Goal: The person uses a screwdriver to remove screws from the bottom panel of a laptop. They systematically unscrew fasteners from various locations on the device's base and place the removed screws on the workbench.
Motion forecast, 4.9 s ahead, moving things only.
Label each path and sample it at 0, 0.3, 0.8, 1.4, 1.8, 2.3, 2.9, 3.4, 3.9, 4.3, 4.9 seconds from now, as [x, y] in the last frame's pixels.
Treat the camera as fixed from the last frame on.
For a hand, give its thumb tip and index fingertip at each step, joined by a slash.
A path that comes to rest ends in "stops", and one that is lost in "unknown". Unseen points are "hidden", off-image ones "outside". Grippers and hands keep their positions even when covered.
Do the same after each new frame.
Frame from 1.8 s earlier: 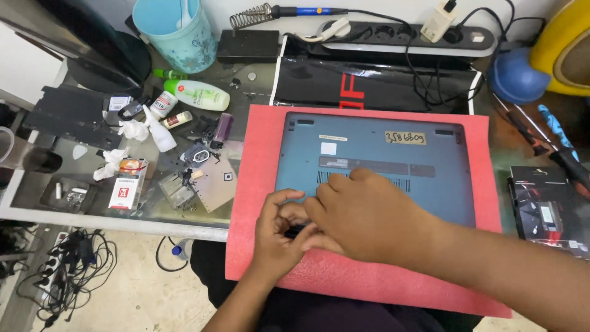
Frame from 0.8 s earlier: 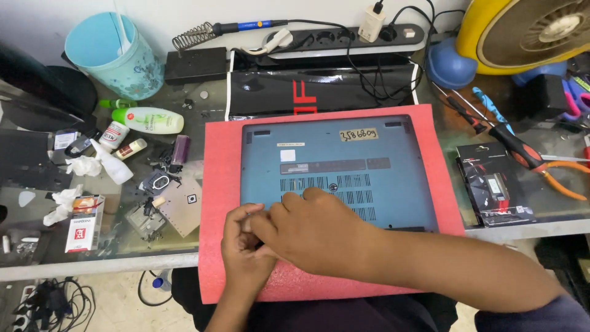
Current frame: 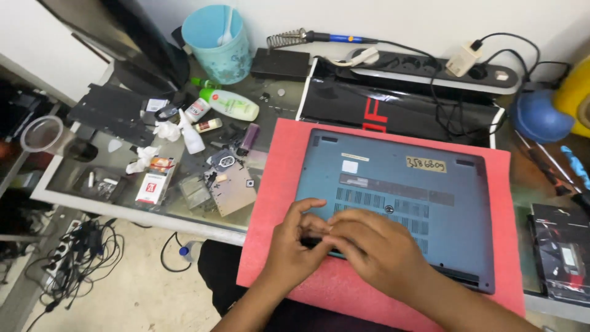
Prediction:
small yellow-handled screwdriver: hidden hidden hidden [338, 231] [339, 229] [342, 227] [348, 222] [360, 221] [465, 251] [523, 275] [376, 220]
left hand: [338, 237]/[324, 204] [336, 240]/[327, 205] [331, 239]/[330, 210] [334, 241]/[328, 208] [333, 241]/[325, 207] [332, 251]/[325, 204] [332, 246]/[326, 198] [339, 240]/[340, 202] [277, 113]/[289, 90] [266, 102]/[283, 88] [286, 130]/[301, 104]
right hand: [328, 239]/[331, 231] [327, 246]/[328, 238] [334, 251]/[325, 228] [323, 244]/[332, 217] [336, 234]/[335, 219] [342, 235]/[337, 213] [343, 232]/[351, 206] [351, 230]/[374, 206] [445, 257]/[508, 239] [492, 268]/[573, 267] [365, 235]/[396, 198]

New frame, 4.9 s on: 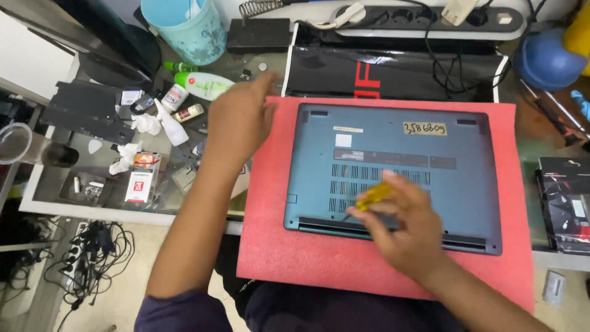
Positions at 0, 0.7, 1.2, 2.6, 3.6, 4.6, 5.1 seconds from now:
small yellow-handled screwdriver: [368, 200] [291, 215] hidden hidden hidden [278, 226] [280, 227]
left hand: [264, 113]/[277, 82] [271, 209]/[275, 184] [279, 235]/[284, 223] [272, 230]/[265, 214] [264, 233]/[263, 209] [272, 229]/[250, 200] [282, 235]/[265, 203]
right hand: [359, 216]/[387, 175] [291, 220]/[286, 199] [275, 225]/[276, 224] [261, 229]/[261, 229] [278, 233]/[279, 249] [265, 243]/[269, 237] [260, 251]/[271, 237]

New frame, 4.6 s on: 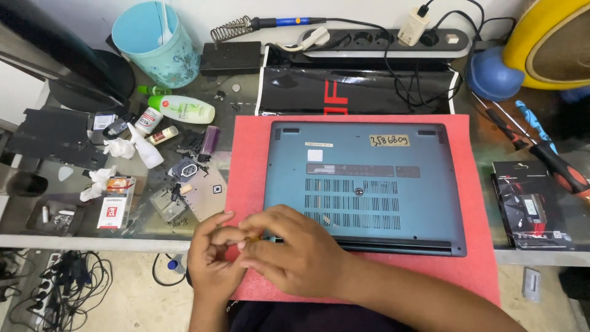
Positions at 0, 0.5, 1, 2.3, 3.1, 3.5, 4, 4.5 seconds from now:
small yellow-handled screwdriver: [255, 239] [257, 239] [259, 240] hidden [269, 219] [267, 224] [277, 219] [455, 244]
left hand: [252, 242]/[230, 216] [262, 248]/[245, 217] [249, 252]/[247, 216] [262, 243]/[251, 216] [267, 244]/[254, 217] [267, 245]/[253, 215] [263, 231]/[256, 209] [211, 115]/[223, 85]
right hand: [242, 256]/[246, 250] [238, 264]/[249, 250] [237, 264]/[244, 248] [275, 242]/[241, 231] [267, 227]/[259, 199] [265, 230]/[253, 206] [276, 225]/[274, 205] [439, 250]/[498, 231]

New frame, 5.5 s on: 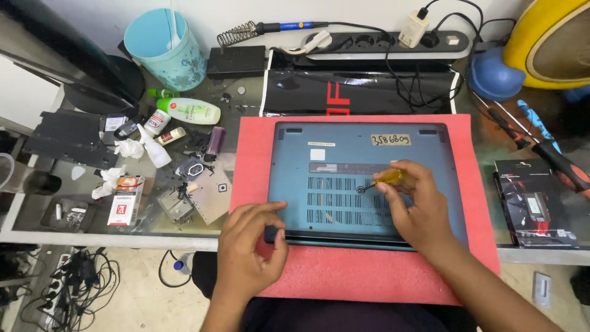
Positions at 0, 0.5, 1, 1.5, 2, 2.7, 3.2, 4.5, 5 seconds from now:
small yellow-handled screwdriver: [384, 180] [374, 183] hidden hidden hidden hidden hidden [364, 182] hidden
left hand: [279, 231]/[281, 230] [290, 242]/[292, 239] [295, 242]/[296, 237] [297, 240]/[297, 236] [323, 246]/[310, 223] [330, 232]/[323, 202] [360, 189]/[357, 165] [365, 189]/[357, 164] [373, 192]/[361, 169]
right hand: [382, 188]/[393, 166] [372, 195]/[367, 166] [359, 188]/[390, 196] [362, 190]/[369, 186] [378, 182]/[380, 196] [371, 189]/[377, 187] [376, 180]/[380, 185] [359, 197]/[358, 164] [371, 181]/[377, 177]

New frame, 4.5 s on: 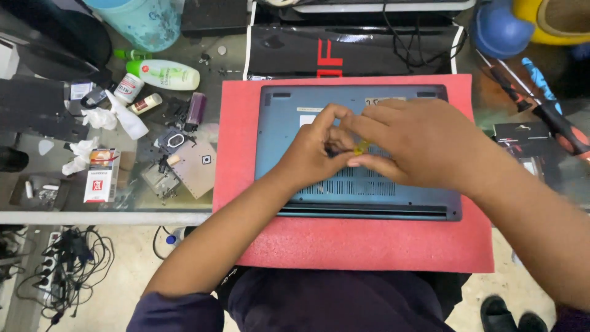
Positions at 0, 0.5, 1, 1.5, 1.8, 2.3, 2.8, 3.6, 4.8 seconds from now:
small yellow-handled screwdriver: [360, 148] hidden hidden hidden [358, 148] [379, 142] [358, 146] [366, 143] [404, 141]
left hand: [361, 156]/[353, 128] [369, 158]/[356, 134] [362, 160]/[355, 138] [357, 162]/[357, 135] [356, 166]/[357, 138] [351, 163]/[361, 137] [341, 159]/[357, 132] [347, 163]/[360, 135] [349, 159]/[367, 139]
right hand: [355, 164]/[354, 128] [369, 145]/[375, 140] [359, 145]/[357, 136] [353, 151]/[358, 148] [356, 158]/[359, 136] [367, 145]/[382, 140] [357, 144]/[358, 136] [368, 141]/[365, 126] [406, 147]/[430, 114]

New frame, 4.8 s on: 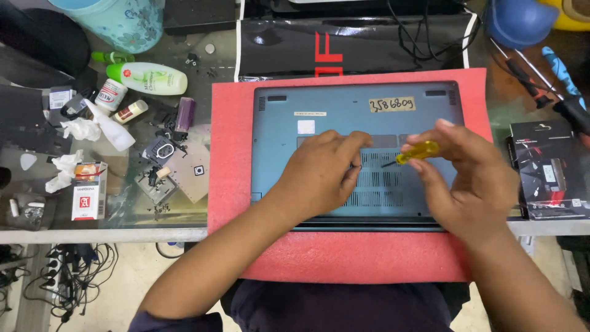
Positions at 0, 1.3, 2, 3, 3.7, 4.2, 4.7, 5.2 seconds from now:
small yellow-handled screwdriver: [412, 154] [514, 119] [500, 126] [493, 124] [497, 126] [489, 127] [488, 124] [494, 123]
left hand: [351, 169]/[370, 147] [361, 168]/[374, 166] [343, 172]/[365, 170] [327, 177]/[363, 171] [349, 170]/[365, 176] [356, 177]/[384, 176] [362, 170]/[378, 168] [328, 177]/[366, 175]
right hand: [414, 159]/[442, 125] [523, 115]/[558, 92] [507, 114]/[536, 118] [512, 110]/[517, 107] [507, 112]/[530, 118] [498, 113]/[523, 114] [501, 111]/[521, 115] [509, 111]/[534, 109]

